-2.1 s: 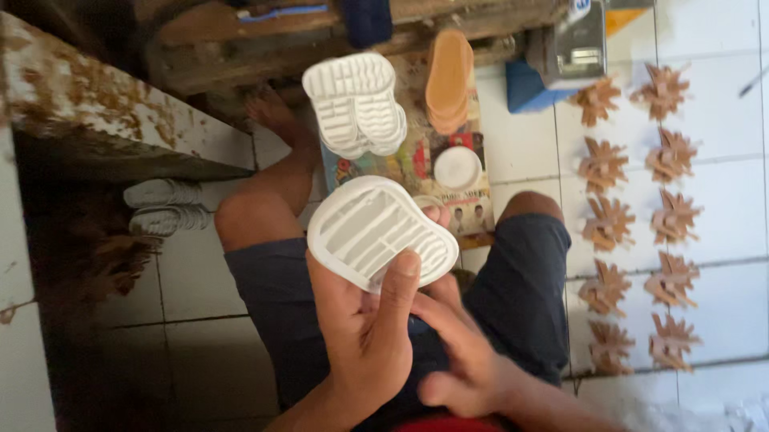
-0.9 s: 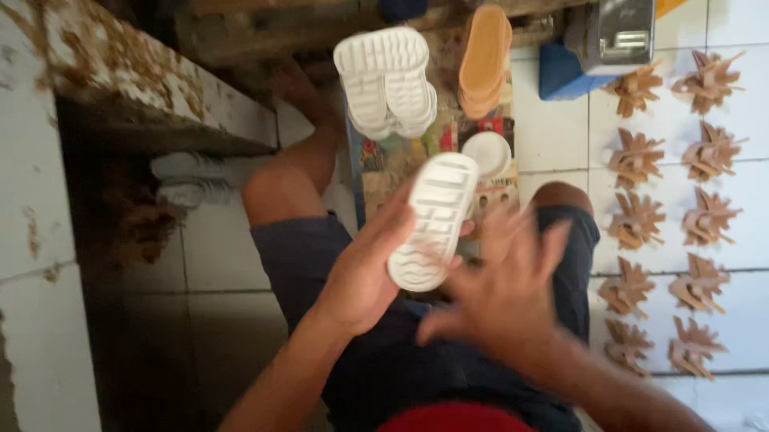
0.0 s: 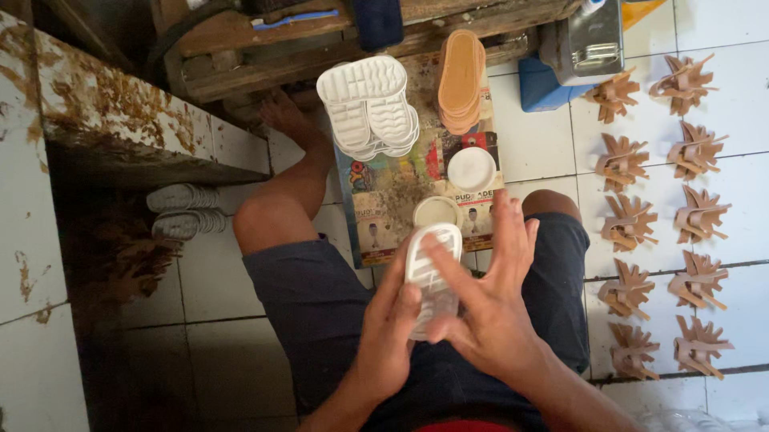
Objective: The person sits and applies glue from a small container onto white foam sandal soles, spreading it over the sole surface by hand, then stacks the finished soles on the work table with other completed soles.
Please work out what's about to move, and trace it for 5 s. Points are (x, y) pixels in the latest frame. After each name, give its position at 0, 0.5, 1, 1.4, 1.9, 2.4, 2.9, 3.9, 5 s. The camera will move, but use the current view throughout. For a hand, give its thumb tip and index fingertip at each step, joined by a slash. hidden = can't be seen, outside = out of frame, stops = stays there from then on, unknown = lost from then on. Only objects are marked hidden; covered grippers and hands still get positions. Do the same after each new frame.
white foam sandal sole: (431, 281) (388, 199) (377, 127) (372, 123) stops
stack of white foam soles: (189, 223) (189, 223) (189, 223) (189, 223) (189, 223) (205, 229) (250, 260) (377, 210) (371, 208)
white foam sandal sole: hidden hidden hidden hidden hidden hidden hidden (377, 208) (440, 302)
left hand: (409, 285)/(416, 240) (338, 191)/(348, 172) (349, 135)/(332, 123) (278, 158)/(276, 156) (175, 245)/(202, 237) (180, 200)/(201, 202) (241, 252)/(255, 250) (386, 218)/(366, 197) (439, 319)/(446, 265)
right hand: (428, 327)/(437, 243) (471, 195)/(464, 165) (427, 147)/(447, 105) (444, 173)/(465, 125) (513, 216)/(533, 183) (232, 76)/(213, 33) (506, 224)/(518, 193) (444, 245)/(445, 207) (499, 400)/(469, 285)

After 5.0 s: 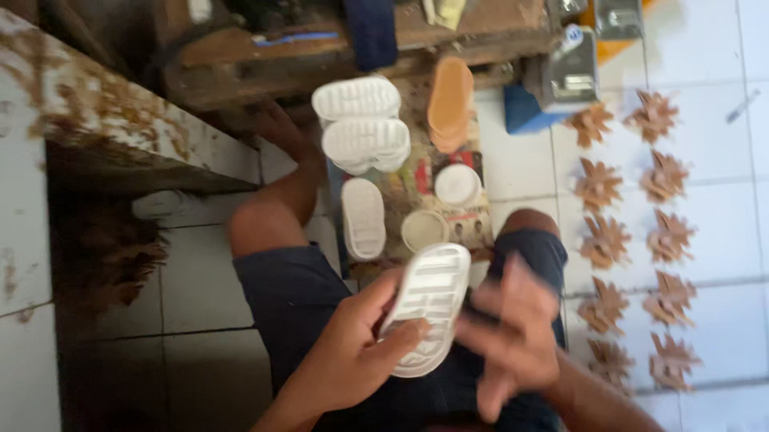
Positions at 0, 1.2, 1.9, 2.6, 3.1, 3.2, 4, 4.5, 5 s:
white foam sandal sole: (427, 310) (331, 276) (436, 312) (434, 253) (415, 252) (431, 253) (432, 266) (404, 276) (412, 300)
left hand: (426, 326)/(434, 275) (332, 263)/(336, 236) (429, 329)/(433, 270) (441, 283)/(435, 216) (429, 272)/(406, 211) (430, 277)/(427, 217) (384, 252)/(425, 211) (367, 296)/(385, 231) (379, 303)/(402, 261)
right hand: (483, 406)/(455, 294) (431, 263)/(433, 233) (450, 311)/(463, 259) (452, 389)/(445, 312) (468, 383)/(460, 304) (445, 384)/(435, 302) (393, 374)/(406, 287) (412, 368)/(428, 277) (399, 356)/(398, 276)

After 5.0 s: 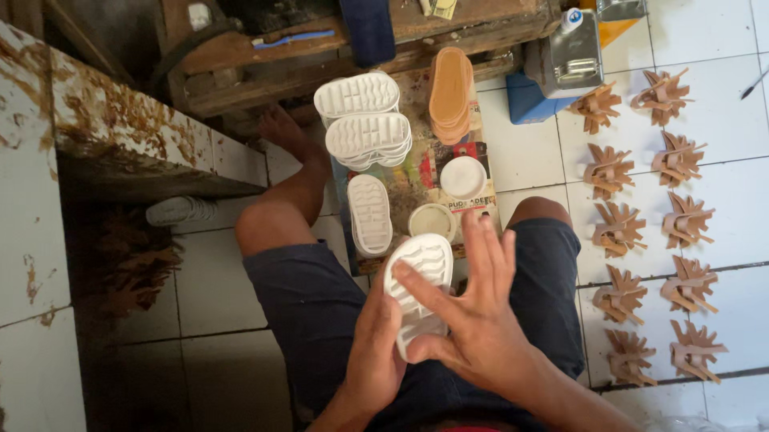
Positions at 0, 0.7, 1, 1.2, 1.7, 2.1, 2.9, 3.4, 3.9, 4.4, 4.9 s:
white foam sandal sole: (419, 292) (378, 253) (390, 206) (359, 130) (340, 118) stops
white foam sandal sole: (369, 214) (369, 214) (369, 214) (369, 214) (369, 214) (388, 235) (415, 287) (428, 245) (354, 227) (383, 271) (447, 289)
left hand: (387, 297)/(409, 255) (346, 248)/(386, 222) (363, 222)/(380, 186) (327, 192)/(321, 172) (380, 205)/(356, 181) (388, 231)/(381, 209) (428, 315)/(423, 262) (438, 277)/(421, 224) (367, 242)/(337, 193) (397, 288)/(388, 245) (437, 310)/(431, 260)
right hand: (409, 348)/(405, 269) (407, 372)/(398, 300) (408, 263)/(456, 194) (371, 173)/(426, 110) (374, 186)/(411, 126) (433, 256)/(431, 220) (484, 395)/(449, 295) (477, 371)/(463, 294) (436, 270)/(434, 239) (458, 277)/(466, 262) (487, 314)/(478, 247)

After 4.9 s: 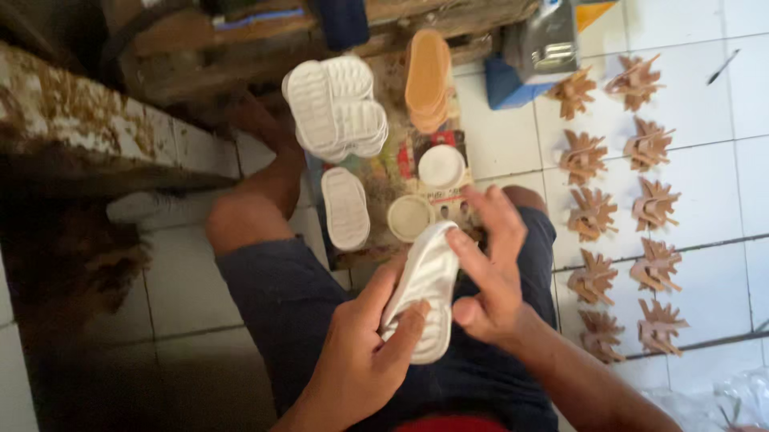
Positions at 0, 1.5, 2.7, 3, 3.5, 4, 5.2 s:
white foam sandal sole: (424, 292) (361, 272) (395, 238) (392, 249) (414, 269) (395, 267) (354, 97)
white foam sandal sole: (346, 208) (346, 208) (346, 208) (346, 208) (346, 208) (346, 208) (354, 223)
left hand: (416, 307)/(409, 255) (385, 269)/(357, 219) (367, 220)/(388, 171) (370, 245)/(392, 196) (388, 274)/(393, 216) (357, 261)/(381, 217) (349, 215)/(349, 196)
right hand: (467, 310)/(457, 240) (455, 359)/(404, 292) (385, 354)/(381, 264) (385, 332)/(388, 246) (409, 341)/(434, 252) (392, 342)/(404, 257) (410, 245)/(405, 212)

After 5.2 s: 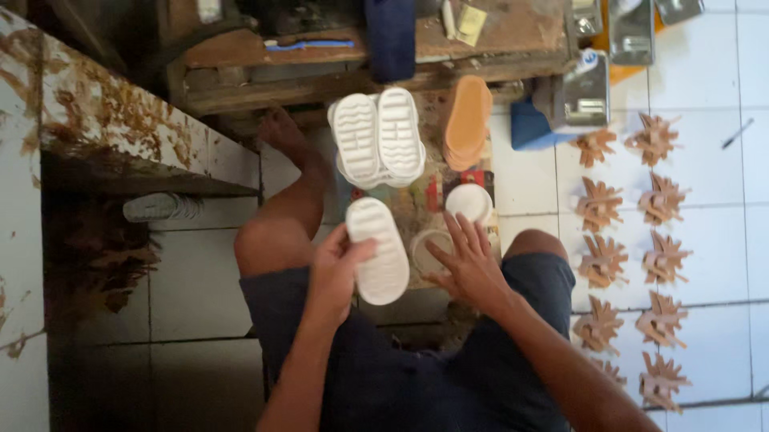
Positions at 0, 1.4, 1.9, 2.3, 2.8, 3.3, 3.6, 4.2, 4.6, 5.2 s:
white foam sandal sole: (377, 251) (491, 307) (349, 306) (431, 359) (486, 373) (545, 378) (529, 358) (480, 367) (478, 337) (457, 313)
left hand: (373, 243)/(373, 222) (466, 306)/(440, 252) (344, 288)/(339, 254) (422, 364)/(423, 292) (452, 364)/(447, 282) (483, 354)/(481, 265) (472, 334)/(460, 243) (461, 338)/(427, 253) (411, 325)/(446, 253) (389, 291)/(424, 232)
right hand: (427, 276)/(426, 243) (432, 407)/(432, 324) (428, 275)/(430, 243) (483, 375)/(476, 310) (500, 412)/(486, 313) (498, 413)/(493, 319) (489, 425)/(482, 322) outside/(469, 347) (434, 415)/(448, 313) (399, 411)/(413, 323)

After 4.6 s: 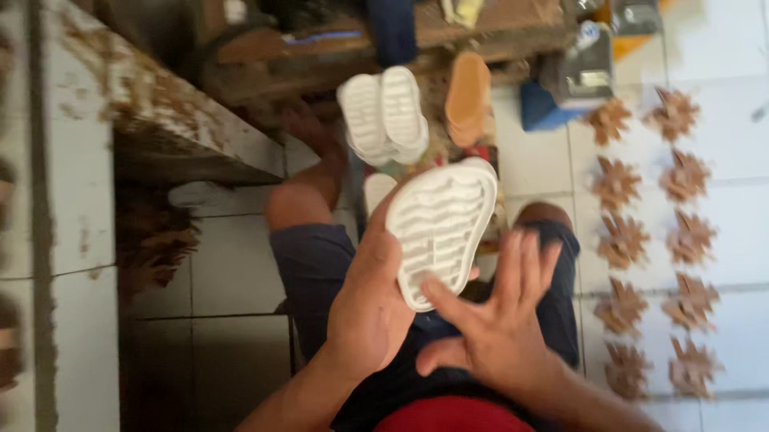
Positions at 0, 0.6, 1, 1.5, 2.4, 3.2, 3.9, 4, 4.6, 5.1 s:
white foam sandal sole: (440, 233) (432, 230) (441, 273) (401, 253) (371, 81) (376, 86) stops
white foam sandal sole: (380, 192) (380, 192) (380, 192) (380, 192) (380, 192) (387, 206) (420, 256) (439, 273) (461, 230) (382, 198)
left hand: (398, 249)/(435, 199) (383, 228)/(419, 187) (403, 290)/(422, 239) (362, 239)/(412, 227) (321, 47)/(311, 46) (391, 209)/(374, 159) (424, 282)/(420, 231) (435, 298)/(435, 245) (454, 262)/(444, 210) (375, 222)/(362, 188)
right hand: (432, 351)/(444, 261) (403, 355)/(414, 274) (453, 327)/(463, 236) (433, 354)/(426, 287) (415, 69)/(443, 42) (441, 250)/(444, 224) (479, 294)/(473, 255) (480, 329)/(470, 260) (474, 322)/(479, 244) (434, 263)/(438, 234)

